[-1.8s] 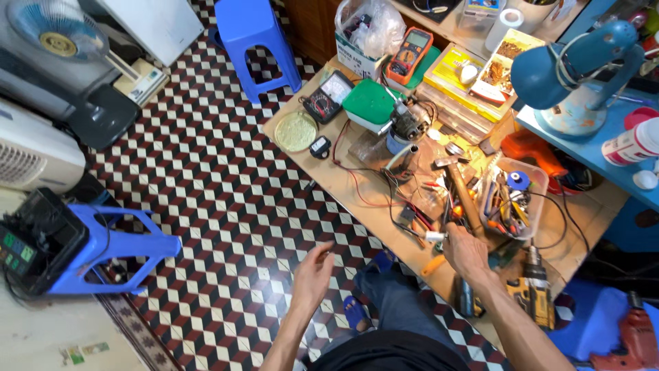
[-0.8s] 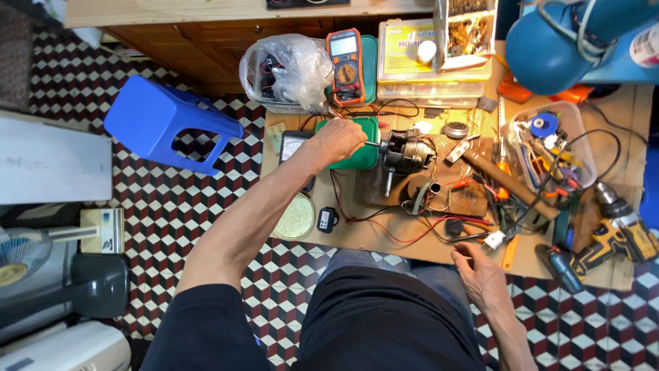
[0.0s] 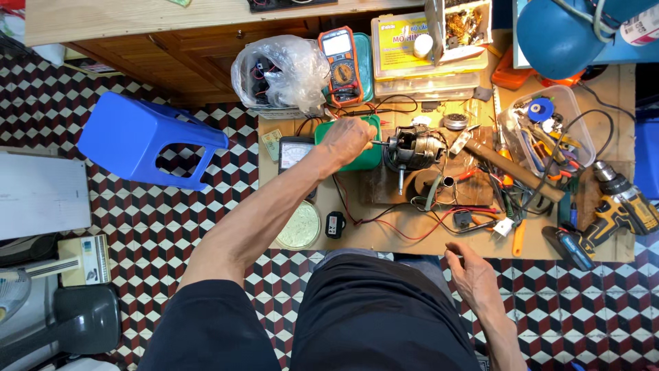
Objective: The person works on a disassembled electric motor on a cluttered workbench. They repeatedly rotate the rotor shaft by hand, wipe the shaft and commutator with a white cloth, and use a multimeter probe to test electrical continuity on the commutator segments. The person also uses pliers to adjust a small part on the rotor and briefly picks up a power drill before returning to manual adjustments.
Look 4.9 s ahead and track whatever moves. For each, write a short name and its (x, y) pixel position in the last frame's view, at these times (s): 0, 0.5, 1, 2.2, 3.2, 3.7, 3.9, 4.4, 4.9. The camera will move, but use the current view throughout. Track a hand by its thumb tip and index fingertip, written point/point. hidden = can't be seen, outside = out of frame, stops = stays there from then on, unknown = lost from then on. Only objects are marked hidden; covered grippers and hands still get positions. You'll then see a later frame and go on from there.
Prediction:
electric fan motor with metal shaft: (414, 149) (413, 147) (414, 147) (419, 149) (420, 152) (424, 149) (429, 147) (406, 195) (454, 201)
left hand: (369, 146)/(362, 140) (366, 145)/(358, 139) (365, 141)/(360, 139) (369, 145)/(368, 139) (418, 176)/(429, 123) (419, 170)/(431, 117) (432, 170)/(421, 113) (426, 204)/(401, 180) (467, 203)/(464, 192)
right hand: (448, 253)/(449, 244) (445, 255)/(446, 248) (446, 254)/(446, 246) (453, 261)/(454, 253) (453, 262)/(455, 254) (454, 263)/(454, 256) (454, 248)/(449, 243) (462, 232)/(433, 226) (499, 214)/(490, 213)

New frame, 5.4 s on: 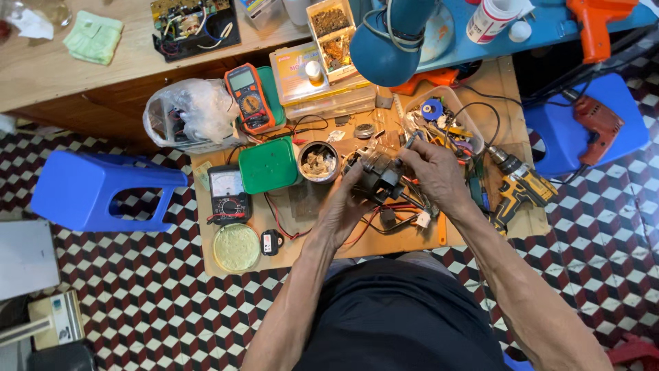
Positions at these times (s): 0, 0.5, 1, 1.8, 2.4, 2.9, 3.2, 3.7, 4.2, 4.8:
electric fan motor with metal shaft: (375, 175) (361, 168) (355, 149) (342, 166) (335, 163) (339, 156) (332, 162) (332, 161) (335, 162) (337, 161)
blue-and-yellow-handled pliers: (429, 136) (429, 136) (429, 136) (429, 136) (429, 136) (425, 137) (423, 137) (419, 138) (449, 126) (466, 97)
left hand: (356, 169)/(369, 167) (350, 158)/(354, 154) (352, 155)/(343, 146) (336, 171)/(335, 161) (315, 165)/(323, 156) (327, 163)/(328, 154) (324, 170)/(326, 163) (326, 165)/(328, 160) (330, 167)/(331, 163) (332, 169)/(334, 165)
right hand: (401, 151)/(397, 159) (412, 127)/(400, 127) (424, 150)/(413, 166) (405, 165)/(399, 181) (446, 173)/(442, 179) (426, 144)/(432, 142) (425, 151)/(444, 139) (420, 154)/(430, 143) (459, 126)/(459, 121) (467, 101)/(447, 91)

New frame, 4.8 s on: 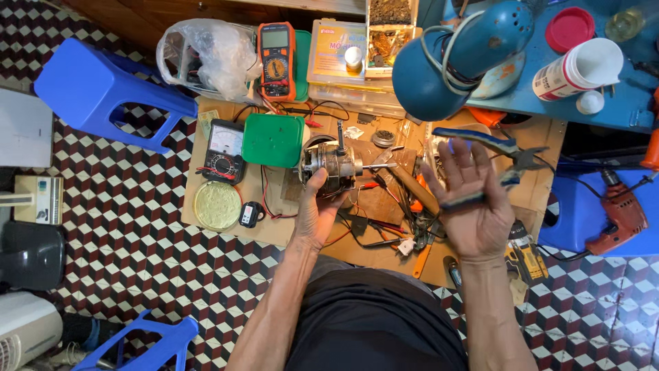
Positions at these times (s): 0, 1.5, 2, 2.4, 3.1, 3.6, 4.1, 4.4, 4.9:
blue-and-yellow-handled pliers: (490, 163) (462, 219) (431, 188) (404, 185) (449, 175) stops
right hand: (489, 166)/(475, 144) (446, 230)/(439, 218) (413, 206)/(424, 201) (403, 196)/(412, 201) (410, 178)/(412, 171) (393, 179)/(396, 189) (391, 173)/(392, 194) (392, 185)/(395, 183) (390, 188)/(394, 175)

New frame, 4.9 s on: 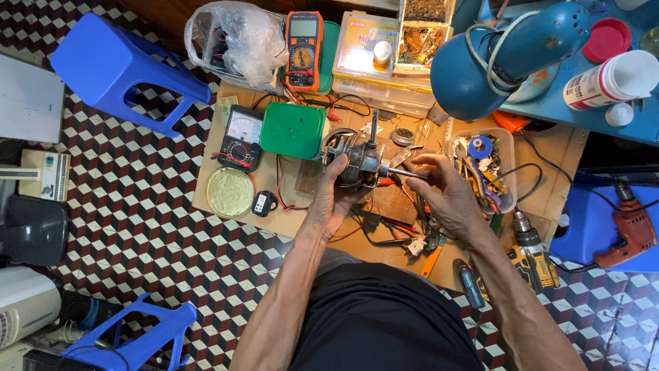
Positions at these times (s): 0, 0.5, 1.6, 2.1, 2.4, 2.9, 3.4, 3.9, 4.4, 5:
electric fan motor with metal shaft: (355, 162) (355, 161) (353, 161) (354, 161) (355, 162) (358, 161) (364, 161) (369, 160) (368, 159) (373, 142)
left hand: (342, 159)/(357, 158) (341, 160)/(358, 158) (338, 158)/(356, 157) (339, 157)/(360, 157) (341, 156)/(360, 156) (344, 155)/(361, 156) (349, 155)/(365, 157) (355, 154)/(366, 158) (352, 149)/(366, 155) (362, 120)/(374, 140)
right hand: (412, 183)/(416, 171) (417, 168)/(415, 190) (415, 177)/(415, 193) (415, 171)/(417, 196) (417, 175)/(415, 188) (419, 177)/(414, 184) (421, 169)/(416, 189) (449, 163)/(430, 191) (438, 165)/(425, 200) (426, 172)/(420, 185)

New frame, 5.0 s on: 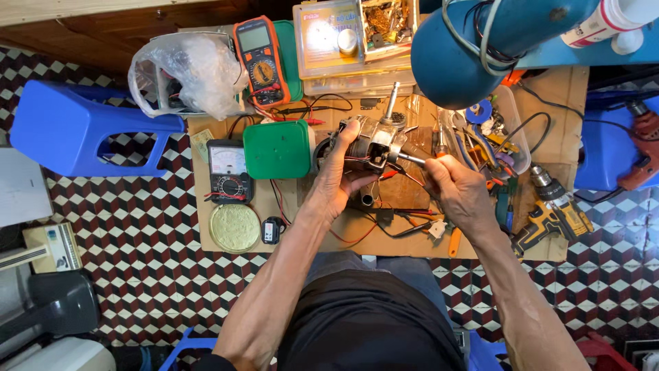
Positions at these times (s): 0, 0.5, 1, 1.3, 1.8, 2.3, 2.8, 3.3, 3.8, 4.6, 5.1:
electric fan motor with metal shaft: (369, 145) (379, 135) (376, 125) (376, 123) (376, 122) (378, 123) (380, 124) (377, 125) stops
left hand: (351, 129)/(368, 141) (358, 120)/(374, 131) (342, 110)/(373, 111) (342, 108)/(374, 111) (342, 106)/(374, 110) (345, 106)/(375, 110) (350, 105)/(377, 112) (344, 106)/(371, 113) (343, 109)/(369, 115) (333, 107)/(367, 120) (323, 132)/(363, 131)
right hand: (432, 163)/(429, 176) (439, 154)/(431, 161) (419, 135)/(424, 127) (411, 136)/(421, 126) (414, 127)/(419, 119) (420, 125)/(428, 120) (422, 130)/(428, 127) (418, 134)/(424, 130) (417, 139)/(422, 134) (405, 145)/(412, 139) (395, 139)/(405, 134)

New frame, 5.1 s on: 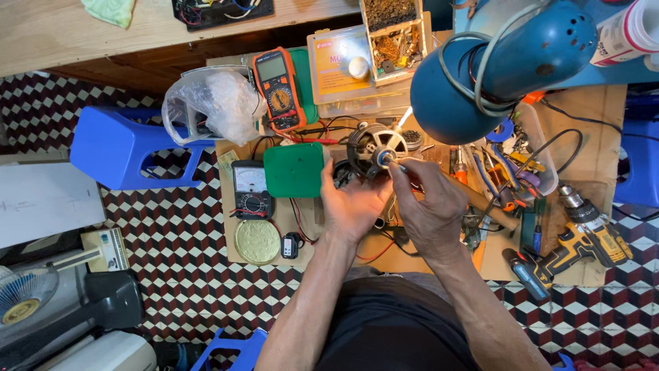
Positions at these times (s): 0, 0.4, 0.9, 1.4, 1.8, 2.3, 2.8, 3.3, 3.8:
electric fan motor with metal shaft: (375, 150) (381, 157) (391, 155) (391, 149) (390, 150) (388, 153) (385, 156) (389, 159) (392, 161)
left hand: (328, 157)/(370, 153) (345, 163)/(400, 165) (352, 144)/(394, 142) (369, 136)/(393, 136) (367, 136)/(388, 138) (367, 138)/(386, 138) (363, 140)/(383, 143) (365, 142)/(387, 145) (371, 144)/(391, 149)
right hand: (393, 169)/(402, 165) (392, 166)/(405, 164) (417, 168)/(423, 171) (416, 164)/(422, 164) (410, 165)/(418, 163) (413, 166)/(422, 166) (405, 170)/(414, 169) (410, 172)/(419, 171) (412, 173)/(421, 174)

